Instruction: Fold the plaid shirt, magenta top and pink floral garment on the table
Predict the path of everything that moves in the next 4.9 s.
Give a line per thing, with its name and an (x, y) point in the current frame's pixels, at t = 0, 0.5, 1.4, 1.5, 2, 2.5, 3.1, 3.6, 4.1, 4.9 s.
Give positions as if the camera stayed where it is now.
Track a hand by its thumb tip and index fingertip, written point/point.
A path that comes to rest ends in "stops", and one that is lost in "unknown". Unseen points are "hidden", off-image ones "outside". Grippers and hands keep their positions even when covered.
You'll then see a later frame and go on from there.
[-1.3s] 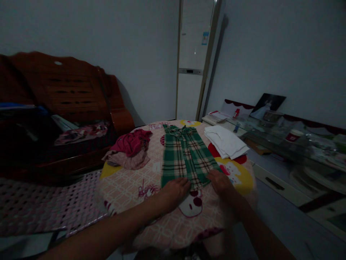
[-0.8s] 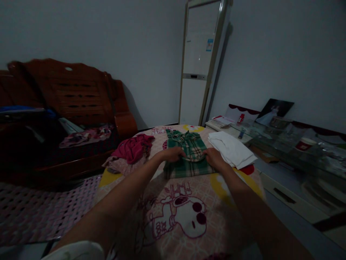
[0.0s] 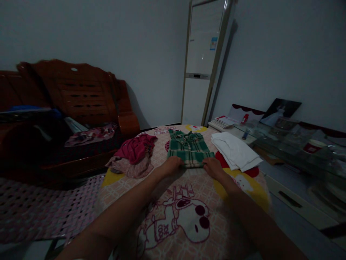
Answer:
green plaid shirt: (189, 150) (190, 167) (189, 176) (189, 177) (186, 175) (187, 174) (189, 177) stops
left hand: (178, 168)/(182, 170) (176, 189)/(182, 192) (185, 146)/(185, 145) (184, 146)/(185, 145) (164, 144)/(169, 146) (175, 141)/(176, 139) (164, 145)/(168, 144) (174, 144)/(175, 145) (174, 145)/(176, 147) (176, 143)/(179, 142)
right hand: (206, 166)/(202, 167) (209, 188)/(208, 190) (192, 143)/(191, 142) (192, 144)/(191, 143) (192, 145)/(189, 145) (205, 136)/(204, 136) (211, 141)/(210, 142) (196, 145)/(193, 145) (196, 147)/(194, 146) (198, 146)/(196, 142)

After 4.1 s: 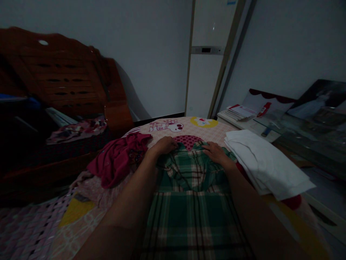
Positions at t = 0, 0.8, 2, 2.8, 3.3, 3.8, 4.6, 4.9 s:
left hand: (174, 148)/(177, 149) (177, 145)/(181, 142) (177, 151)/(179, 149) (175, 145)/(176, 144) (177, 140)/(180, 138) (179, 146)/(182, 138) (178, 142)/(179, 137) (164, 138)/(163, 137)
right hand: (204, 150)/(201, 147) (206, 149)/(203, 143) (213, 150)/(210, 153) (208, 147)/(206, 147) (209, 141)/(206, 139) (203, 148)/(202, 138) (204, 147)/(206, 141) (204, 147)/(201, 143)

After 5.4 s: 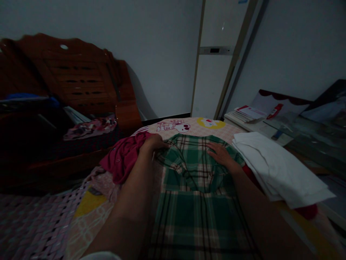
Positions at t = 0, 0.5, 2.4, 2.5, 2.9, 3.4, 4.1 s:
left hand: (169, 147)/(161, 148) (167, 144)/(167, 143) (175, 139)/(180, 134) (176, 140)/(180, 137) (180, 132)/(182, 134) (175, 135)/(180, 135) (175, 136)/(177, 131)
right hand: (208, 152)/(205, 145) (208, 152)/(205, 146) (205, 147)/(197, 142) (204, 148)/(197, 144) (206, 147)/(200, 144) stops

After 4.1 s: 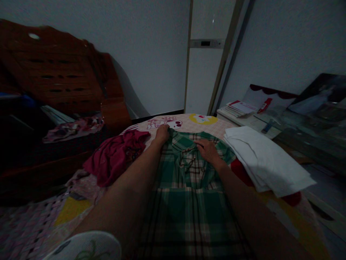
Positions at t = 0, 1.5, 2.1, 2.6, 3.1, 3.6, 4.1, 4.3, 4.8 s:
left hand: (166, 133)/(169, 129) (183, 147)/(186, 142) (184, 147)/(186, 142) (191, 154)/(188, 142) (193, 157)/(192, 143) (193, 157)/(191, 143) (201, 147)/(199, 138) (190, 147)/(191, 144) (195, 160)/(211, 157)
right hand: (198, 145)/(191, 143) (197, 170)/(198, 170) (195, 172)/(198, 172) (197, 148)/(199, 151) (230, 149)/(227, 151) (231, 153)/(227, 156) (198, 145)/(192, 142) (205, 140)/(200, 139) (214, 131)/(213, 135)

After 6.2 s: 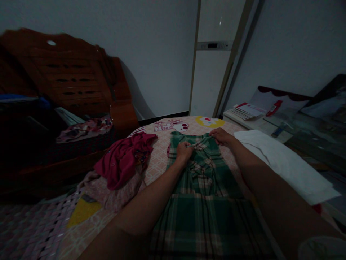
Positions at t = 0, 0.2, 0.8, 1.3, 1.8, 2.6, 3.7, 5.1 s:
left hand: (192, 148)/(192, 148) (192, 149)/(192, 149) (190, 148)/(193, 145) (190, 148)/(193, 144) (189, 146)/(191, 142) (199, 148)/(202, 140) (202, 174)/(201, 170) (198, 168)/(201, 165)
right hand: (212, 136)/(208, 137) (214, 139)/(210, 139) (218, 133)/(215, 132) (215, 136)/(212, 136) (215, 132)/(212, 129) (207, 154)/(203, 147) (204, 156)/(203, 146) (204, 156)/(203, 146)

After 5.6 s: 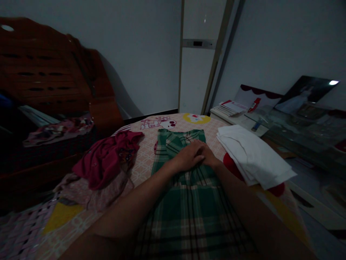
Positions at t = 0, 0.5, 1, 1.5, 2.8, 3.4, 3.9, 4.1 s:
left hand: (200, 158)/(204, 148) (189, 156)/(188, 143) (183, 150)/(184, 141) (179, 143)/(181, 139) (174, 196)/(173, 186) (173, 198)/(177, 189) (181, 198)/(179, 190) (184, 194)/(179, 191)

